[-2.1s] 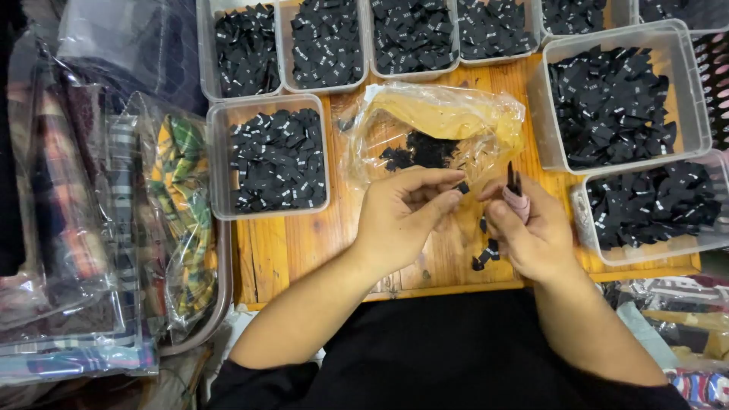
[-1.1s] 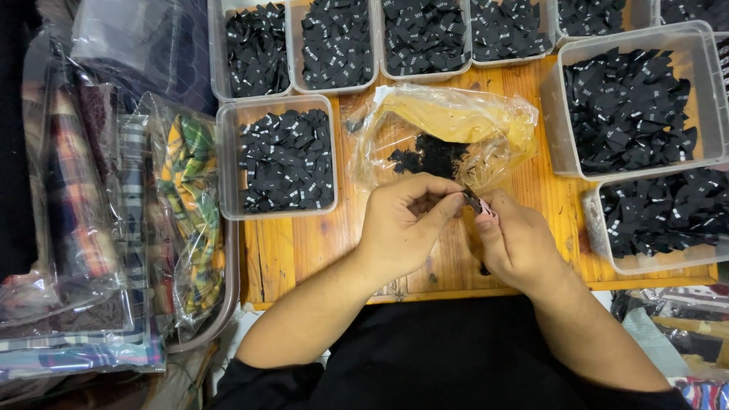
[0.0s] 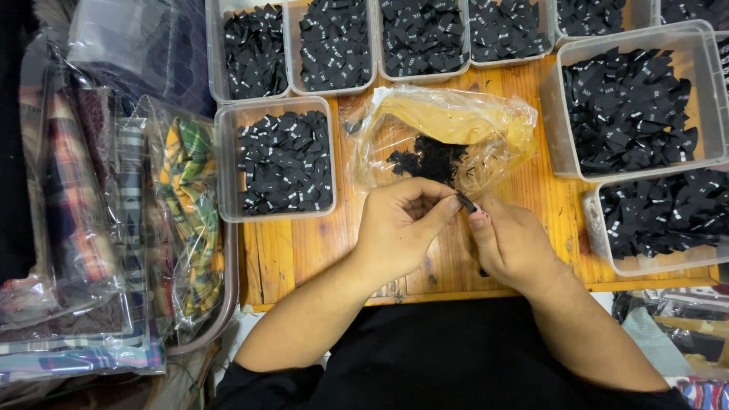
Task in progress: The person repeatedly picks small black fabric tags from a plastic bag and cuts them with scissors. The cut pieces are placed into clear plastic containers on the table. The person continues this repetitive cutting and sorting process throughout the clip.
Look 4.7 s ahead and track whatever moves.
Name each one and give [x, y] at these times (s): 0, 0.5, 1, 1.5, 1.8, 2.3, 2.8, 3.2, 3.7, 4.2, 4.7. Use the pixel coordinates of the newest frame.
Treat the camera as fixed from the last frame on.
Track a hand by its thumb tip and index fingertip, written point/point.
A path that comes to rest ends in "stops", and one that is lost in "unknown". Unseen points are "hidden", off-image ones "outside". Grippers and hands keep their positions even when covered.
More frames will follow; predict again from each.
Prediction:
pink-handled thread snips: [475, 211] [472, 206] [500, 198] [496, 198] [481, 204] [474, 207] [473, 206] [471, 203] [543, 200] [532, 191] [528, 191]
small black fabric tag: [459, 196] [456, 196] [457, 193] [448, 190] [451, 190] [457, 194] [457, 193] [455, 193] [339, 165] hidden hidden
left hand: [454, 200]/[455, 194] [450, 198]/[452, 195] [456, 195]/[458, 181] [448, 194]/[447, 184] [446, 193]/[441, 186] [453, 195]/[442, 182] [451, 195]/[441, 184] [450, 196]/[444, 185] [333, 171]/[333, 163] [282, 171]/[287, 153] [279, 172]/[283, 146]
right hand: [477, 211]/[474, 225] [473, 210]/[479, 227] [514, 199]/[498, 232] [510, 196]/[489, 225] [492, 208]/[476, 228] [480, 209]/[467, 219] [477, 206]/[470, 220] [479, 199]/[475, 224] [526, 202]/[541, 186] [526, 196]/[542, 207] [523, 203]/[538, 203]

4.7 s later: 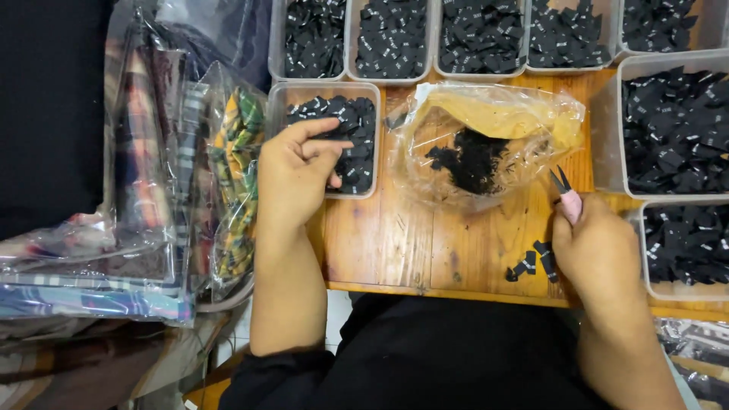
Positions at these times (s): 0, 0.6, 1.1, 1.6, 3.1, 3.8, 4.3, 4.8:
pink-handled thread snips: [569, 202] [568, 200] [581, 209] [574, 199] [578, 192] [562, 211] [575, 204] [529, 207]
small black fabric tag: hidden hidden [533, 215] [541, 204] [484, 185] [478, 185] [473, 191] [465, 189]
small black fabric tag: hidden hidden hidden hidden [531, 188] [523, 193] [522, 191] [515, 185]
left hand: [332, 147]/[339, 124] [365, 54]/[367, 33] [498, 166]/[513, 161] [533, 213]/[537, 188] [524, 194]/[525, 180] [518, 195]/[525, 165] [514, 200]/[520, 186] [512, 186]/[516, 180]
right hand: [563, 212]/[577, 214] [561, 211]/[576, 212] [542, 212]/[538, 212] [542, 205]/[534, 204] [541, 189]/[540, 192] [517, 209]/[521, 202] [526, 198]/[523, 195] [536, 210]/[518, 214]

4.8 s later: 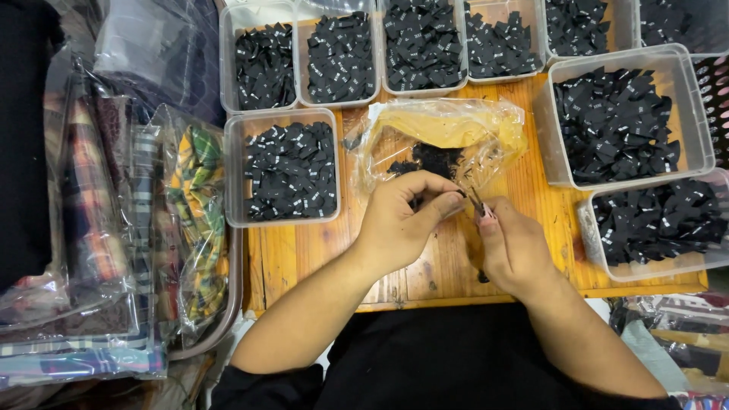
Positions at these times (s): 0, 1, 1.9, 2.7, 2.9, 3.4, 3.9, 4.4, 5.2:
pink-handled thread snips: [484, 211] [469, 212] [480, 207] [464, 211] [465, 209] [477, 207] [472, 208] [469, 210] [488, 198]
small black fabric tag: [415, 204] [412, 205] [404, 206] [405, 208] [405, 208] [401, 207] [400, 208] [395, 208] hidden
small black fabric tag: [462, 194] [455, 198] [448, 199] [448, 196] [449, 196] [438, 191] [435, 196] [443, 193] [336, 126]
left hand: [459, 195]/[462, 190] [453, 200]/[455, 196] [444, 198]/[446, 191] [444, 196]/[447, 191] [446, 198]/[448, 193] [437, 190]/[434, 182] [436, 196]/[437, 184] [442, 198]/[440, 182] [333, 123]/[329, 112]
right hand: [490, 214]/[476, 218] [476, 217]/[470, 228] [492, 205]/[480, 226] [471, 210]/[461, 224] [474, 211]/[463, 219] [488, 205]/[471, 224] [485, 208]/[471, 230] [480, 214]/[464, 229] [505, 202]/[484, 229]

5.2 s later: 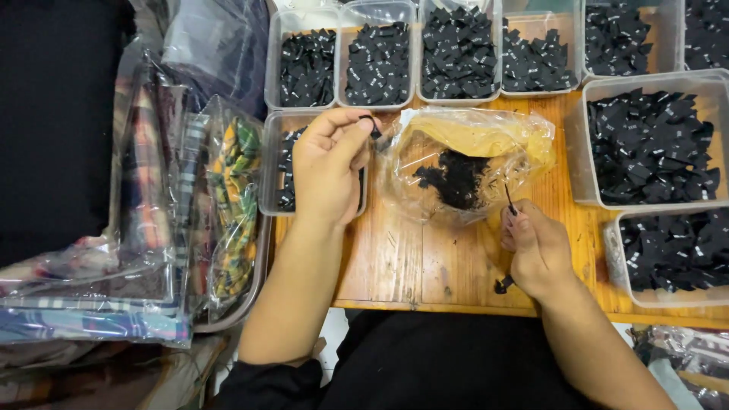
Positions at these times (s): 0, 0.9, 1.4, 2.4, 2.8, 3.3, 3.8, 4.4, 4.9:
pink-handled thread snips: [513, 210] [517, 216] [517, 223] [543, 213] [535, 218] [558, 226] [562, 251] [589, 257] [567, 250]
small black fabric tag: hidden hidden hidden [494, 203] [487, 204] [430, 176] hidden hidden hidden
small black fabric tag: [501, 286] [501, 286] [501, 286] [501, 286] [501, 286] [501, 286] [501, 286] [511, 281] [504, 228]
left hand: [369, 123]/[366, 112] [369, 102]/[383, 53] [466, 199]/[480, 164] [493, 211]/[486, 190] [493, 208]/[491, 193] [422, 173]/[424, 161] [342, 171]/[325, 147] [502, 287]/[496, 286] [501, 238]/[501, 227]
right hand: [530, 214]/[506, 240] [518, 221]/[513, 239] [480, 229]/[490, 220] [502, 216]/[502, 210] [493, 218]/[495, 213] [520, 225]/[513, 215] [550, 259]/[549, 251] [564, 256]/[560, 250] [536, 252]/[532, 235]

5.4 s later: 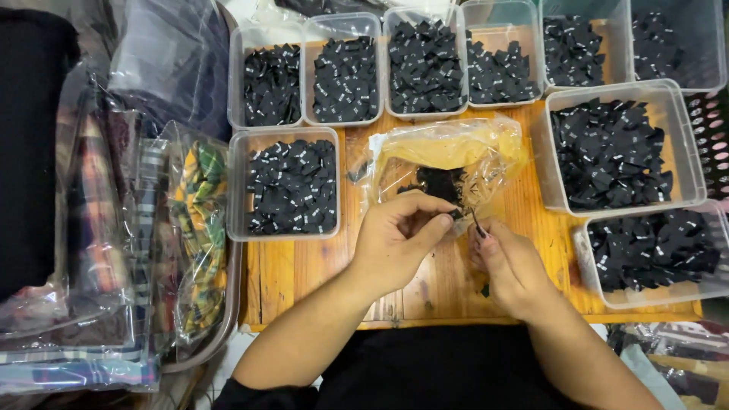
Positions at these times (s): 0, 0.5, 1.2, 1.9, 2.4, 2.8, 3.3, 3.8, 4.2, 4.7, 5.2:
pink-handled thread snips: [481, 232] [474, 236] [472, 237] [466, 235] [463, 234] [461, 230] [488, 220] [488, 222] [495, 229] [507, 227] [506, 228]
small black fabric tag: [454, 214] [461, 218] [461, 218] [458, 218] [455, 217] [454, 217] [448, 207] [439, 206] [455, 213] [465, 219] [465, 221]
left hand: [451, 219]/[456, 210] [458, 221]/[460, 215] [458, 219]/[460, 215] [454, 219]/[457, 217] [454, 220]/[455, 217] [451, 218]/[454, 216] [445, 208]/[449, 196] [441, 211]/[439, 202] [448, 213]/[451, 203] [458, 221]/[454, 213] [459, 222]/[463, 209]
right hand: [491, 236]/[469, 250] [473, 240]/[461, 241] [474, 240]/[461, 245] [475, 237]/[460, 249] [474, 234]/[461, 251] [471, 227]/[462, 250] [496, 221]/[476, 244] [485, 221]/[469, 231] [459, 225]/[459, 216] [472, 219]/[472, 218] [469, 221]/[469, 216]

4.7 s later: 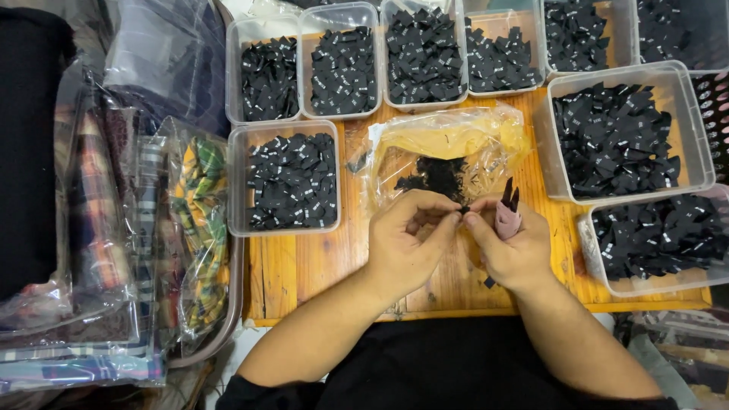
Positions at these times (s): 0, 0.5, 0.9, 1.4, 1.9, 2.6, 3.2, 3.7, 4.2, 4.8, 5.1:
pink-handled thread snips: [507, 218] [506, 219] [477, 213] [465, 219] [460, 217] [458, 214] [458, 214] [504, 198] [538, 235] [514, 268] [504, 271]
small black fabric tag: [464, 211] [464, 212] [442, 197] [441, 199] [446, 201] [446, 201] [447, 204] [427, 190] [414, 190] hidden hidden
left hand: [456, 213]/[452, 205] [457, 213]/[462, 200] [436, 197]/[441, 190] [433, 197]/[437, 192] [437, 199]/[439, 195] [439, 202]/[442, 197] [439, 203]/[444, 203] [415, 194]/[431, 182] [410, 203]/[413, 190] [318, 183]/[305, 159] [313, 179]/[308, 158]
right hand: [471, 211]/[472, 210] [468, 212]/[468, 208] [483, 216]/[454, 217] [467, 222]/[457, 227] [466, 219]/[456, 224] [465, 218]/[457, 227] [458, 214]/[455, 234] [509, 199]/[494, 229] [520, 244]/[530, 243] [505, 289]/[512, 273] [498, 286]/[515, 286]

